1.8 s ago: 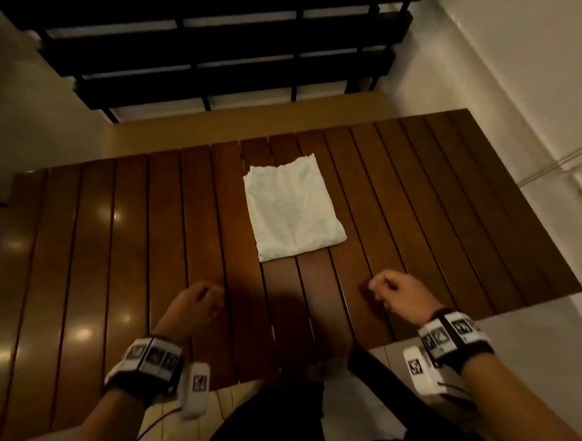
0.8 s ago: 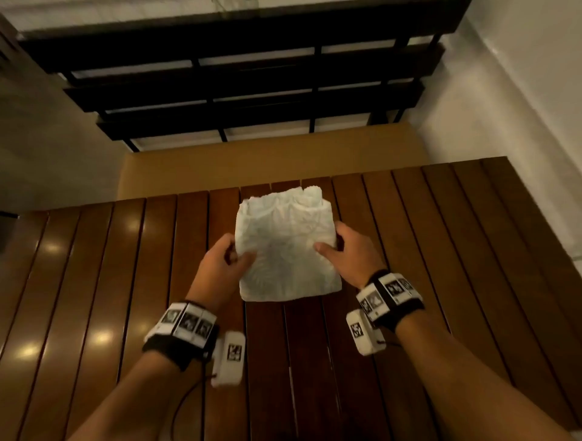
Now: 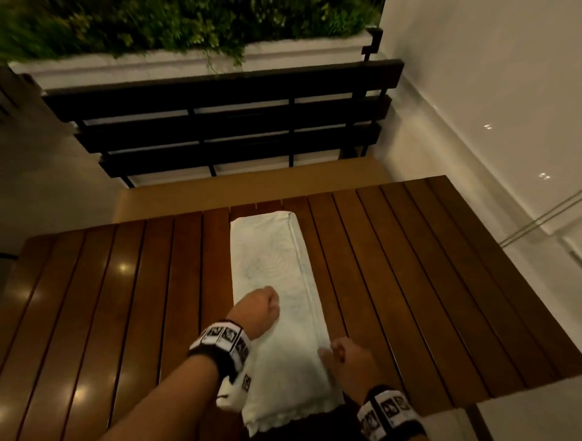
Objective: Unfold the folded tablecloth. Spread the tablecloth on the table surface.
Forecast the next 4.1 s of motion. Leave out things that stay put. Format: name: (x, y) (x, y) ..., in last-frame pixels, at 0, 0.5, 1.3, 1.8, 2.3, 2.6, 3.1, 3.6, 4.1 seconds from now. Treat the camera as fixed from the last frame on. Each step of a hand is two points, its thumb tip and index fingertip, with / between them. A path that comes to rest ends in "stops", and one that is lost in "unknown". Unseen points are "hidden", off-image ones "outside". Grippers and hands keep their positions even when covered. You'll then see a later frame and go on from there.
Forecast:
pale blue leaf-patterned tablecloth: (282, 314) (283, 308) (225, 319) (228, 317) (277, 299) (308, 295) (287, 311) (246, 319) (252, 319)
left hand: (278, 304)/(277, 303) (301, 257)/(286, 253) (154, 279)/(148, 273) (260, 276)/(248, 273) (344, 242)/(334, 241) (364, 259)/(363, 258) (145, 411)/(174, 383) (179, 373)/(181, 374) (228, 332)/(232, 302)
right hand: (318, 346)/(329, 356) (308, 354)/(318, 350) (158, 381)/(174, 383) (228, 357)/(260, 330) (349, 310)/(349, 303) (412, 311)/(414, 312) (367, 345)/(367, 349) (275, 374)/(275, 378) (267, 351)/(283, 314)

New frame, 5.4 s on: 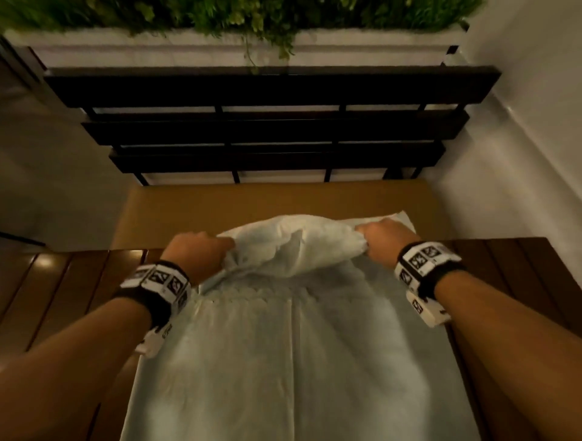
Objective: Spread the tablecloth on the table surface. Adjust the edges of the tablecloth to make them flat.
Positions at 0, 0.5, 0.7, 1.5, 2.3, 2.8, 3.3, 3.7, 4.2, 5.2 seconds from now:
pale blue leaf-patterned tablecloth: (300, 332) (297, 317) (298, 315) (294, 323) (290, 366) outside outside outside outside outside
left hand: (226, 254)/(233, 246) (220, 246)/(222, 237) (219, 242)/(210, 206) (245, 326)/(233, 289) (225, 396)/(226, 386) unknown
right hand: (361, 245)/(356, 243) (358, 249)/(353, 235) (355, 242)/(355, 209) (329, 307)/(330, 293) outside outside outside outside outside outside

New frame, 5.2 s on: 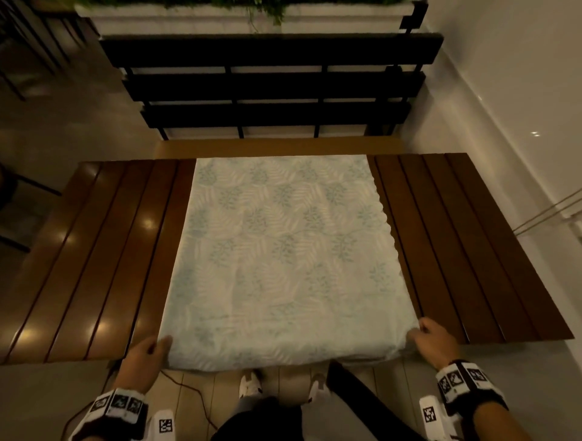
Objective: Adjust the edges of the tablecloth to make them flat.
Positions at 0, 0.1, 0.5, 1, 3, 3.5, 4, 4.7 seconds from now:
pale blue leaf-patterned tablecloth: (286, 259) (285, 260) (276, 256) (285, 248) hidden hidden (259, 243) (161, 239)
left hand: (171, 340)/(168, 348) (165, 340)/(163, 354) (166, 323)/(159, 320) (333, 240)/(335, 233) unknown
right hand: (415, 337)/(418, 342) (409, 333)/(419, 344) (397, 345)/(410, 340) (390, 284)/(397, 284) unknown

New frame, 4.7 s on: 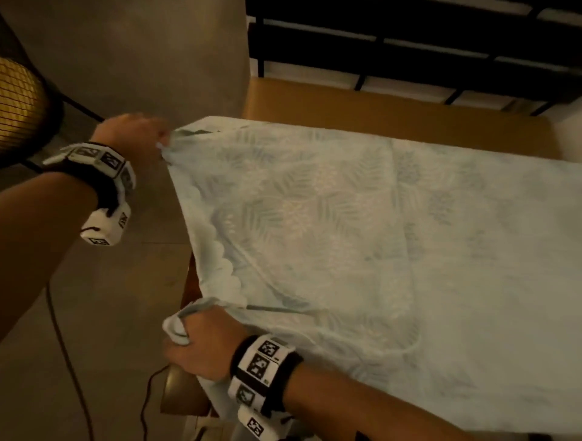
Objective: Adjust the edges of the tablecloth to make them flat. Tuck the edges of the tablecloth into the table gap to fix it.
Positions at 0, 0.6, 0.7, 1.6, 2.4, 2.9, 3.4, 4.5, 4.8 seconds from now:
pale blue leaf-patterned tablecloth: (391, 273) (399, 285) (399, 285) (429, 295) (387, 242) (363, 254) (375, 261) (375, 261) (334, 240)
left hand: (162, 143)/(162, 147) (311, 365)/(306, 348) (335, 431)/(328, 398) (281, 426)/(280, 414) (285, 126)/(279, 112) (269, 112)/(267, 114) (252, 383)/(237, 350) (145, 384)/(127, 385) (157, 373)/(152, 372)
right hand: (169, 344)/(182, 348) (334, 370)/(326, 366) (398, 379)/(395, 371) (432, 406)/(452, 415) (427, 140)/(429, 133) (429, 137)/(424, 139) (441, 387)/(432, 356) (267, 409)/(275, 388) outside/(141, 385)

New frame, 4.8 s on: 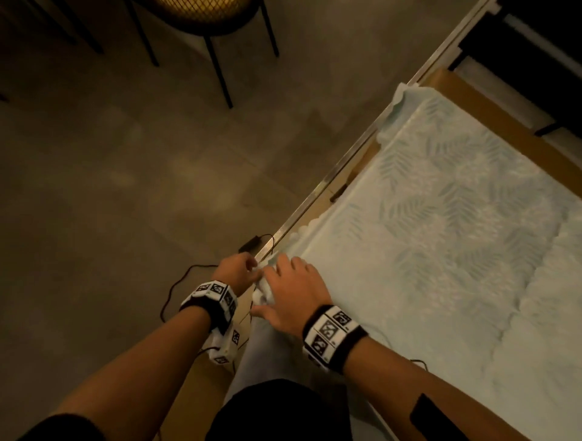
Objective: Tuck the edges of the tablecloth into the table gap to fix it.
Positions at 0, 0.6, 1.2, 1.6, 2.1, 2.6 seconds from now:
pale blue leaf-patterned tablecloth: (446, 259) (459, 271) (456, 282) (481, 314) (508, 283) (474, 210)
left hand: (263, 269)/(257, 266) (255, 265)/(255, 274) (209, 251)/(207, 261) (162, 255)/(161, 254) (277, 178)/(273, 184) (406, 111)/(395, 87)
right hand: (251, 308)/(266, 271) (261, 300)/(266, 296) (269, 301)/(269, 298) (285, 302)/(272, 292) (361, 215)/(362, 217) (423, 89)/(445, 89)

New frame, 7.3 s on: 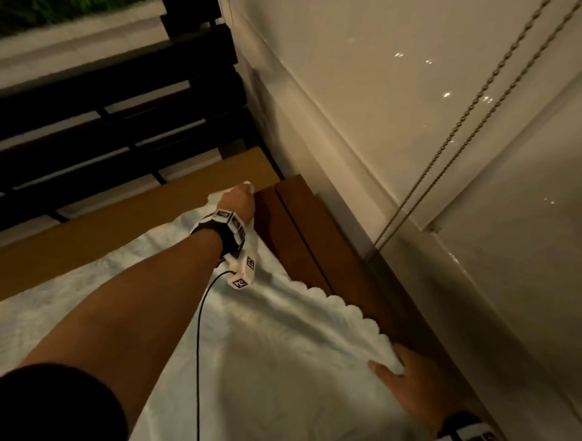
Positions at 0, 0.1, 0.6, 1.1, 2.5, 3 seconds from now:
pale blue leaf-patterned tablecloth: (227, 341) (238, 338) (164, 379) outside (198, 314) (228, 310)
left hand: (248, 192)/(249, 193) (270, 195)/(275, 193) outside outside (102, 263)/(98, 263) (103, 253)/(106, 259)
right hand: (378, 365)/(389, 345) (382, 339)/(399, 326) outside outside (196, 226)/(199, 214) (269, 183)/(272, 185)

